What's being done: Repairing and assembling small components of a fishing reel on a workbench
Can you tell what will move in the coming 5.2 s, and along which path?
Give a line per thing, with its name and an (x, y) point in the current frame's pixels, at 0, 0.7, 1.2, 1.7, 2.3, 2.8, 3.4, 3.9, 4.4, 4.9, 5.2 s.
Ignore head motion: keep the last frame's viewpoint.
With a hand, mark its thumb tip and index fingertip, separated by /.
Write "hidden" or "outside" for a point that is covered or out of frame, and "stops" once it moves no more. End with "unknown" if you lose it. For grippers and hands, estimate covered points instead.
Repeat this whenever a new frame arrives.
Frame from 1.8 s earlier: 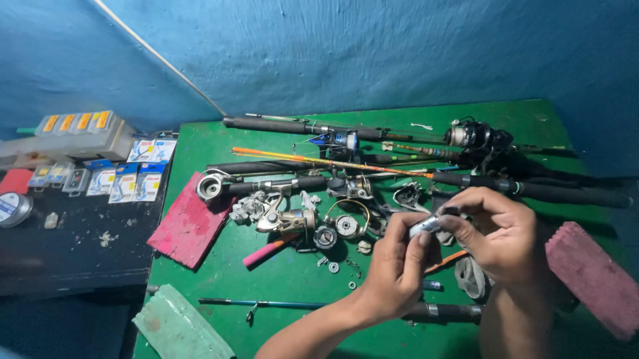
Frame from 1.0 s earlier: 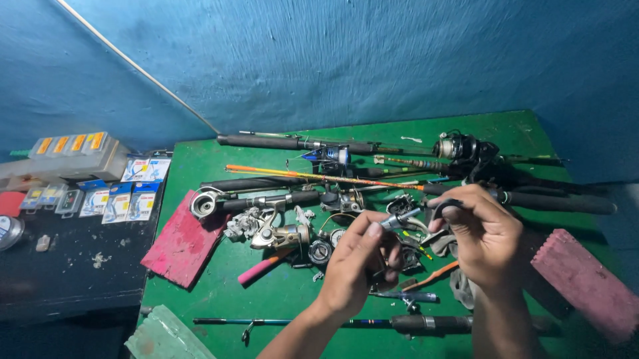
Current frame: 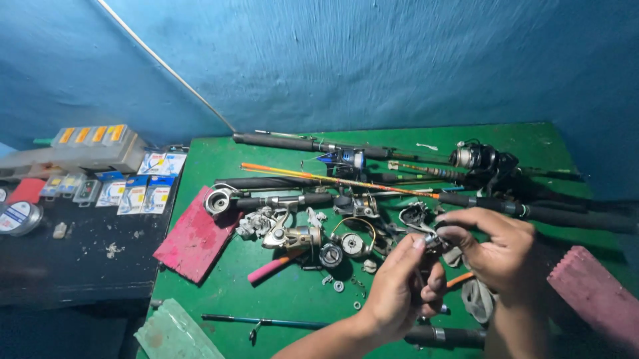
silver reel crank handle: (430, 244) (444, 254) (442, 261) (444, 267) (433, 255) (432, 250) (448, 259) (404, 237) (412, 242) (418, 242) (418, 242)
small gray sandpaper piece: (449, 235) (460, 238) (464, 250) (468, 258) (458, 246) (455, 238) (480, 232) (472, 230) (457, 235) (461, 234) (450, 237)
left hand: (424, 240)/(427, 255) (433, 247)/(448, 265) (431, 253)/(449, 274) (433, 260)/(446, 280) (423, 250)/(436, 267) (424, 245)/(434, 265) (439, 255)/(446, 273) (397, 226)/(408, 243) (416, 240)/(416, 251) (423, 244)/(423, 248) (416, 245)/(416, 252)
right hand: (441, 229)/(442, 222) (459, 235)/(453, 241) (450, 245)/(454, 249) (465, 265)/(452, 255) (439, 255)/(441, 244) (450, 235)/(445, 243) (481, 231)/(466, 251) (469, 235)/(460, 216) (453, 237)/(447, 226) (464, 232)/(442, 228) (444, 249)/(442, 235)

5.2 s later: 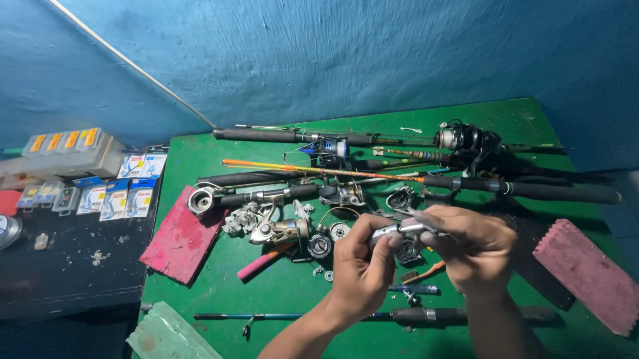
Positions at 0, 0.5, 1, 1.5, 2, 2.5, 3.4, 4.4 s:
silver reel crank handle: (397, 230) (351, 205) (399, 212) (395, 209) (370, 186) (384, 185) (390, 233) (390, 220)
small gray sandpaper piece: (429, 223) (426, 201) hidden hidden hidden hidden hidden hidden
orange toothbrush: (426, 272) (426, 272) (426, 272) (452, 226) (474, 187) (475, 195) (456, 185) (452, 209)
gray cloth rag: (463, 283) (463, 283) (463, 283) (463, 283) (448, 224) (435, 253) stops
left hand: (395, 235)/(396, 241) (335, 206)/(354, 210) (385, 223)/(404, 224) (380, 225)/(398, 207) (370, 209)/(369, 181) (378, 202)/(396, 189) (386, 244)/(389, 243) (374, 218)/(371, 242)
right hand: (423, 236)/(422, 222) (425, 197)/(423, 195) (433, 267)/(436, 250) (452, 250)/(439, 245) (476, 183)/(463, 179) (456, 197)/(457, 208) (456, 162)/(455, 197) (465, 178)/(446, 212)

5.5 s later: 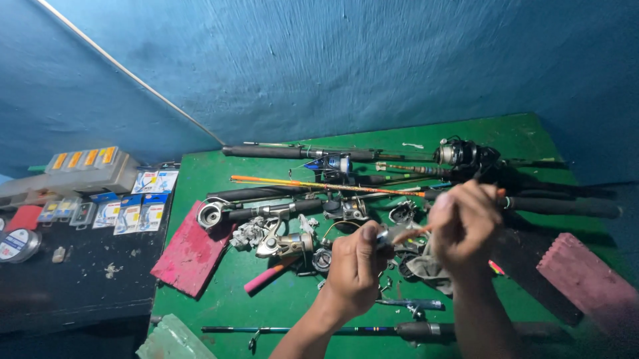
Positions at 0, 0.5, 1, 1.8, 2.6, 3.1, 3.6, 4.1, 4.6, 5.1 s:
silver reel crank handle: (382, 237) (374, 232) (384, 224) (394, 248) (406, 253) (403, 247) (404, 252) (409, 261) stops
orange toothbrush: (431, 227) (451, 210) (429, 230) (431, 227) (425, 240) (438, 235) (439, 232) (445, 238) stops
left hand: (369, 229)/(384, 256) (360, 219)/(374, 244) (374, 223)/(391, 224) (385, 231)/(388, 259) (401, 238)/(394, 274) (394, 236)/(398, 266) (395, 235)/(398, 262) (402, 242)/(407, 272) stops
right hand: (449, 197)/(444, 227) (470, 177)/(453, 215) (440, 199)/(430, 232) (439, 196)/(445, 222) (424, 221)/(430, 245) (444, 204)/(442, 231) (448, 200)/(449, 231) (454, 206)/(449, 233) (455, 206)/(451, 237) (452, 208)/(450, 232)

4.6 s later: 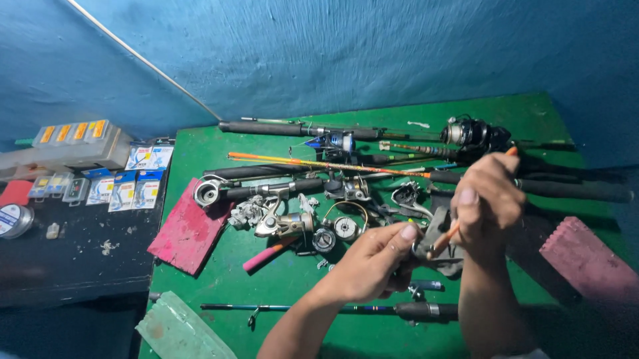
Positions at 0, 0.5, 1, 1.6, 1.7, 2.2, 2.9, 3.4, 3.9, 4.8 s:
silver reel crank handle: (419, 248) (421, 245) (421, 248) (405, 211) (409, 216) (415, 228) (414, 225) (412, 228) (408, 209) (401, 235)
orange toothbrush: (459, 223) (458, 225) (453, 228) (455, 203) (439, 212) (453, 217) (453, 210) (458, 204) (445, 199) (465, 187)
left hand: (412, 227)/(410, 257) (415, 223)/(414, 258) (415, 228)/(414, 261) (401, 221)/(413, 212) (405, 221)/(416, 213) (415, 230)/(427, 217) (410, 227)/(417, 205) (412, 234)/(417, 209) (414, 221)/(403, 205) (390, 246)/(383, 227)
right hand: (472, 188)/(464, 222) (468, 190)/(462, 216) (461, 198)/(451, 221) (474, 164)/(461, 206) (454, 176)/(445, 213) (473, 181)/(459, 218) (473, 175)/(455, 207) (476, 172)/(454, 201) (453, 162)/(442, 202) (485, 152)/(464, 189)

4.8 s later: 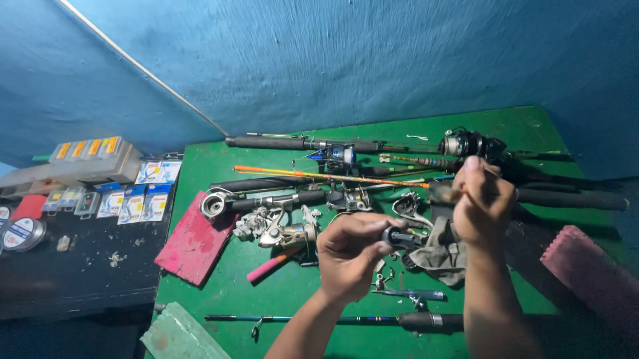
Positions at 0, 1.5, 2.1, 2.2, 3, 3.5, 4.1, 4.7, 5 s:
silver reel crank handle: (397, 237) (375, 191) (381, 180) (371, 186) (370, 182) (385, 183) (390, 188) (411, 223) (415, 217)
orange toothbrush: (459, 193) (460, 178) (411, 207) (416, 186) (410, 186) (406, 208) (424, 189) (463, 202) (458, 206)
left hand: (388, 248)/(380, 230) (360, 195)/(371, 180) (366, 201)/(365, 179) (363, 198)/(363, 176) (359, 196)/(361, 174) (371, 204)/(351, 188) (384, 211)/(363, 200) (409, 231)/(396, 215) (397, 231)/(409, 221)
right hand: (476, 159)/(459, 196) (481, 162)/(448, 191) (411, 204)/(397, 192) (419, 188)/(408, 175) (414, 191)/(401, 184) (408, 209)/(401, 208) (436, 196)/(424, 185) (439, 205)/(437, 169) (434, 205)/(436, 171)

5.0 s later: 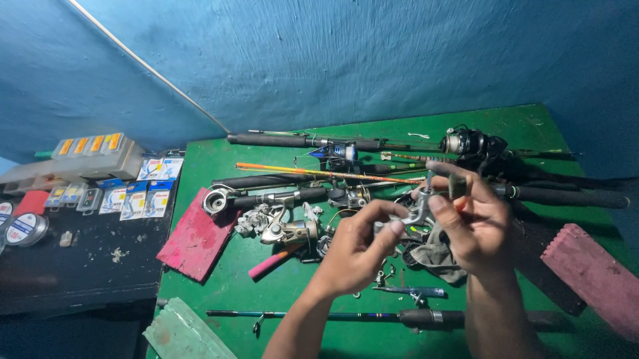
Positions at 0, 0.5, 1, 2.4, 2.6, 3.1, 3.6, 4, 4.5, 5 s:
silver reel crank handle: (416, 213) (384, 187) (401, 198) (406, 206) (403, 204) (401, 207) (402, 210) (393, 202) (404, 208) (402, 203)
orange toothbrush: (459, 202) (418, 208) (432, 197) (476, 192) (469, 202) (467, 203) (469, 201) (445, 212) (441, 216) (451, 207)
left hand: (399, 226)/(410, 217) (369, 213)/(374, 236) (380, 210)/(379, 241) (381, 219)/(393, 242) (382, 218)/(384, 240) (383, 221)/(382, 243) (378, 214)/(380, 246) (361, 207)/(357, 241) (372, 209)/(371, 247) (372, 208)/(368, 244)
right hand: (436, 201)/(438, 168) (415, 212)/(416, 225) (432, 199)/(434, 191) (453, 177)/(457, 181) (466, 189)/(470, 198) (437, 189)/(451, 203) (441, 192)/(458, 200) (419, 216)/(432, 214) (405, 218)/(422, 224) (424, 205)/(439, 210)

